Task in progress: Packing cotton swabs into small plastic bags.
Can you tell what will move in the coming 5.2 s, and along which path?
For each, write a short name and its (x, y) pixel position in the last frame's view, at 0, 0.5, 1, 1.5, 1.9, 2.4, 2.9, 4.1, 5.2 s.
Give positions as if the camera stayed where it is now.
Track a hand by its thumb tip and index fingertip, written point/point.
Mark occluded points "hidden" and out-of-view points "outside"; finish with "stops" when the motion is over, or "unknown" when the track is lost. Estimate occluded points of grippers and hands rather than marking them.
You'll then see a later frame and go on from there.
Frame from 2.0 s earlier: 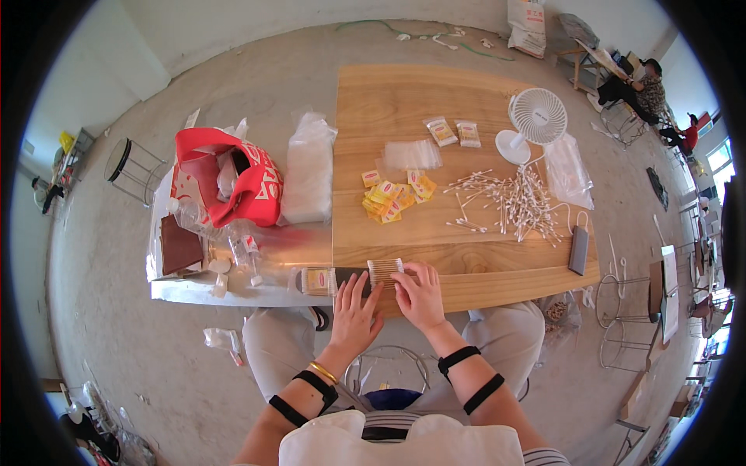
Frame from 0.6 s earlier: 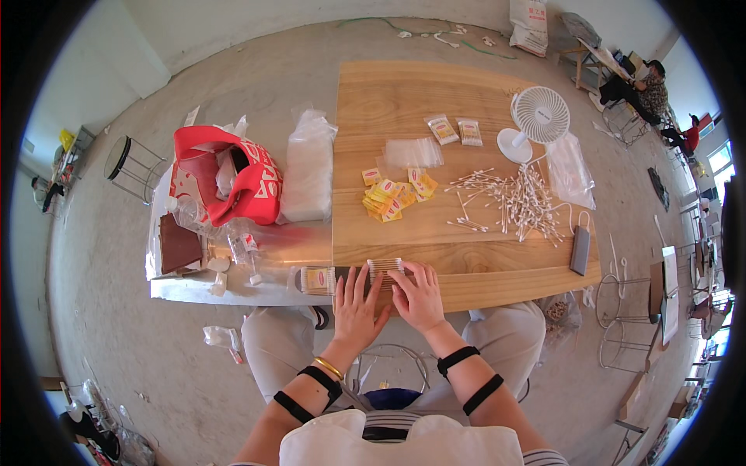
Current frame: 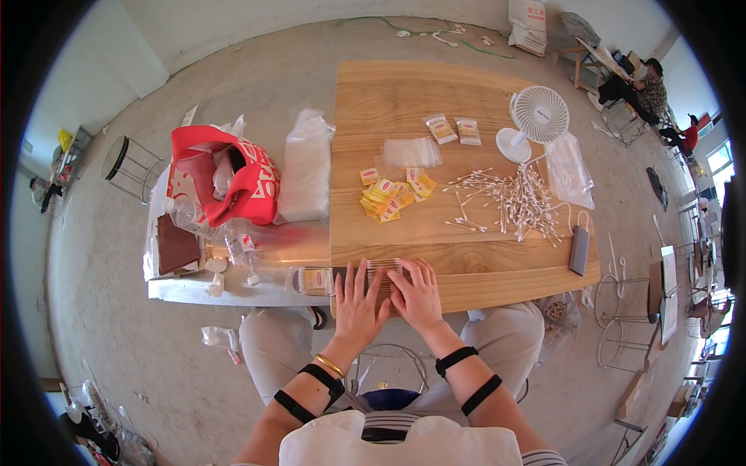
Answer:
bunch of cotton swabs: (384, 273) (383, 276) (390, 275) (384, 277) (377, 277) (351, 279) (345, 279) (331, 280) hidden
left hand: (387, 302)/(379, 267) (386, 297)/(378, 264) (391, 297)/(379, 265) (383, 294)/(361, 261) (382, 291)/(356, 256) (306, 257)/(311, 268) (295, 259)/(308, 261) (298, 258)/(301, 267) (396, 293)/(390, 259)
right hand: (393, 288)/(391, 271) (395, 280)/(392, 262) (411, 249)/(413, 248) (390, 295)/(399, 255) (383, 294)/(390, 257) (361, 295)/(364, 260) (356, 294)/(358, 260) (326, 304)/(344, 260) (432, 235)/(434, 234)

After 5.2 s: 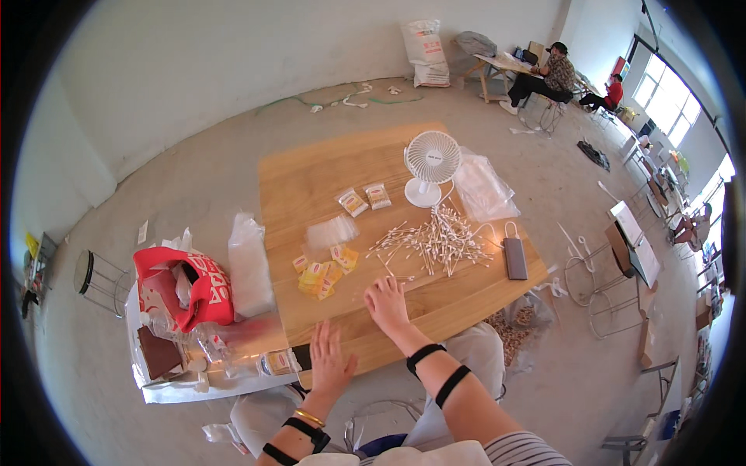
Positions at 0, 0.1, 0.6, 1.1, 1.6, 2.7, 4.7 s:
bunch of cotton swabs: hidden hidden hidden (374, 310) (377, 323) hidden (367, 335)
left hand: (352, 356)/(336, 328) (363, 351)/(346, 321) (376, 334)/(358, 302) (372, 321)/(364, 293) (364, 333)/(366, 324) (363, 336)/(356, 321) (375, 354)/(351, 323)
right hand: (370, 297)/(372, 296) (370, 305)/(371, 298) (368, 307)/(368, 295) (385, 263)/(384, 258) (375, 291)/(376, 285) (336, 297)/(340, 290) (386, 309)/(382, 307)

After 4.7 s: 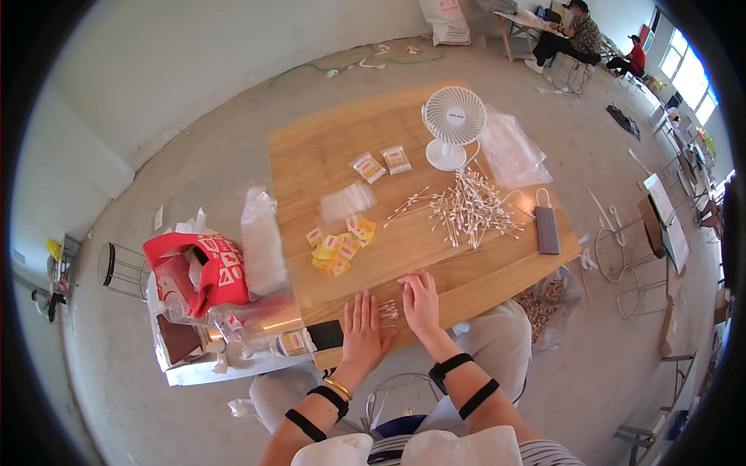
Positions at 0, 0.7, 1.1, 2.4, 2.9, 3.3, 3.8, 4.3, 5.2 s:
left hand: (396, 331)/(371, 298) (402, 337)/(377, 301) (401, 321)/(372, 287) (393, 333)/(370, 300) (377, 329)/(348, 299) (383, 331)/(350, 301) unknown
right hand: (407, 284)/(403, 281) (406, 284)/(403, 280) (406, 284)/(403, 280) (383, 293)/(384, 292) (387, 331)/(391, 288) (387, 333)/(385, 293) (379, 330)/(381, 292) (390, 305)/(388, 276) (385, 327)/(383, 293)

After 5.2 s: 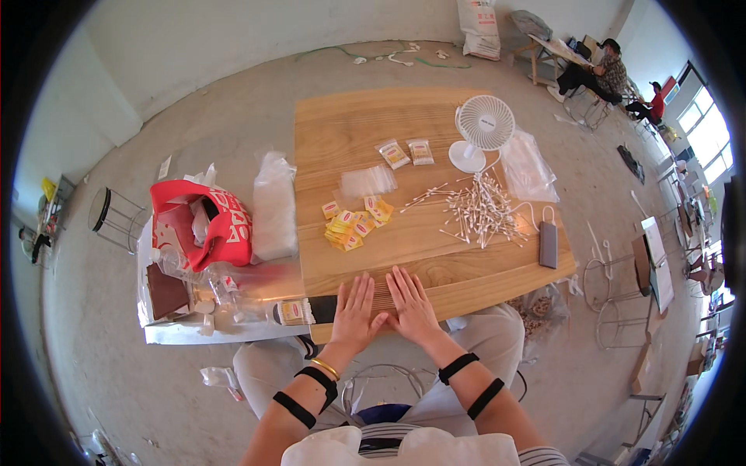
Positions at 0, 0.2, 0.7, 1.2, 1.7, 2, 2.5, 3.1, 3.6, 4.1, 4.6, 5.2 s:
small plastic bag with yellow label: (294, 311) (294, 311) (296, 311) (299, 312) (297, 312) (298, 311) (297, 312) (290, 311) (276, 311) (258, 332) (372, 388) (386, 411)
bunch of cotton swabs: (381, 296) (374, 296) (354, 301) (320, 309) (320, 309) (311, 310) hidden hidden hidden hidden hidden hidden
left hand: (387, 315)/(370, 280) (383, 309)/(354, 276) (280, 293)/(269, 286) (275, 290)/(292, 300) (276, 290)/(277, 303) (277, 289)/(278, 302) (292, 306)/(294, 305) (296, 307)/(298, 303) (279, 307)/(281, 303) (271, 329)/(274, 311) (366, 370)/(361, 342) (362, 377)/(358, 353)
right hand: (384, 311)/(389, 277) (376, 313)/(385, 276) (357, 313)/(366, 278) (324, 322)/(322, 290) (320, 332)/(329, 289) (310, 332)/(317, 291) (316, 318)/(316, 297) (324, 316)/(315, 307) (299, 318)/(292, 312) (283, 332)/(287, 326) (373, 371)/(378, 358) (394, 368)/(385, 353)

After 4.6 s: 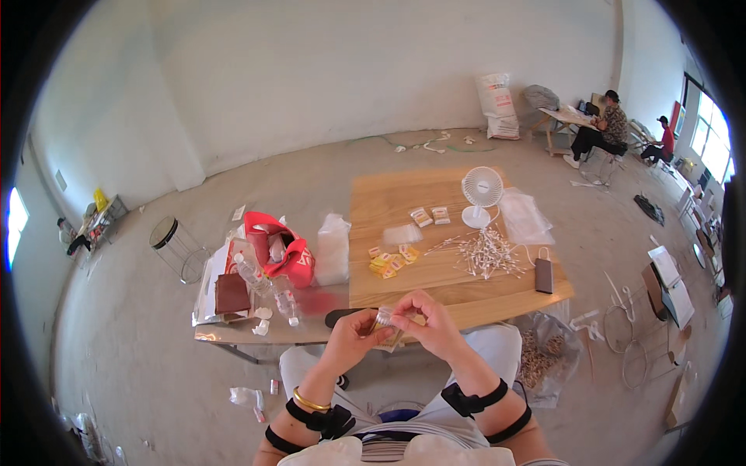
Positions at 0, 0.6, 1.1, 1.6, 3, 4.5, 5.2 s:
small plastic bag with yellow label: (390, 326) (398, 333) (395, 325) (391, 323) (401, 318) (417, 217) (414, 209)
filled packet of cotton swabs: (421, 217) (421, 217) (421, 217) (421, 217) (421, 217) (401, 220) (402, 218)
left hand: (388, 333)/(387, 315) (385, 318)/(384, 306) (381, 320)/(385, 310) (385, 315)/(383, 311) (398, 323)/(397, 319) (377, 312)/(376, 313) (378, 314)/(377, 313)
right hand: (392, 321)/(396, 314) (407, 319)/(402, 311) (408, 314)/(404, 309) (398, 312)/(397, 311) (402, 320)/(405, 317) (413, 224)/(418, 220) (417, 224)/(410, 217)

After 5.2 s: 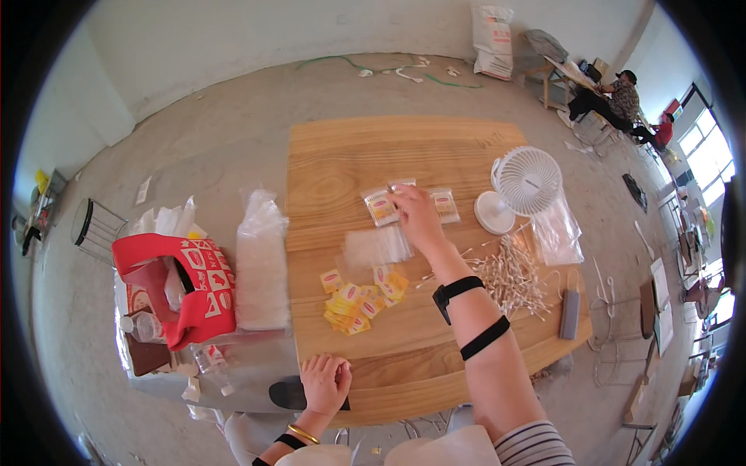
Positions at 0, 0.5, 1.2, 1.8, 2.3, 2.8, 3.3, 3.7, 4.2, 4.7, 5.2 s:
filled packet of cotton swabs: (444, 206) (440, 201) (433, 194) stops
empty small clear plastic bag: hidden hidden (392, 244) (387, 259) (387, 413) (384, 441) outside outside (313, 438) (266, 378) (301, 381)
left hand: (346, 366)/(344, 366) (345, 366)/(343, 367) (348, 362)/(346, 363) (350, 355)/(348, 356) (383, 432)/(373, 430) (385, 462)/(378, 459) outside/(372, 462) outside/(352, 451) (334, 449)/(312, 431) (278, 393)/(270, 366) (308, 398)/(301, 366)
right hand: (402, 209)/(390, 196) (428, 213)/(431, 192) (393, 263)/(393, 247) (391, 270)/(395, 270) (402, 412)/(402, 406) (385, 450)/(389, 446) (378, 455)/(381, 448) (368, 460)/(372, 446) (357, 443)/(358, 432) (367, 436)/(364, 433) (367, 439)/(365, 436)

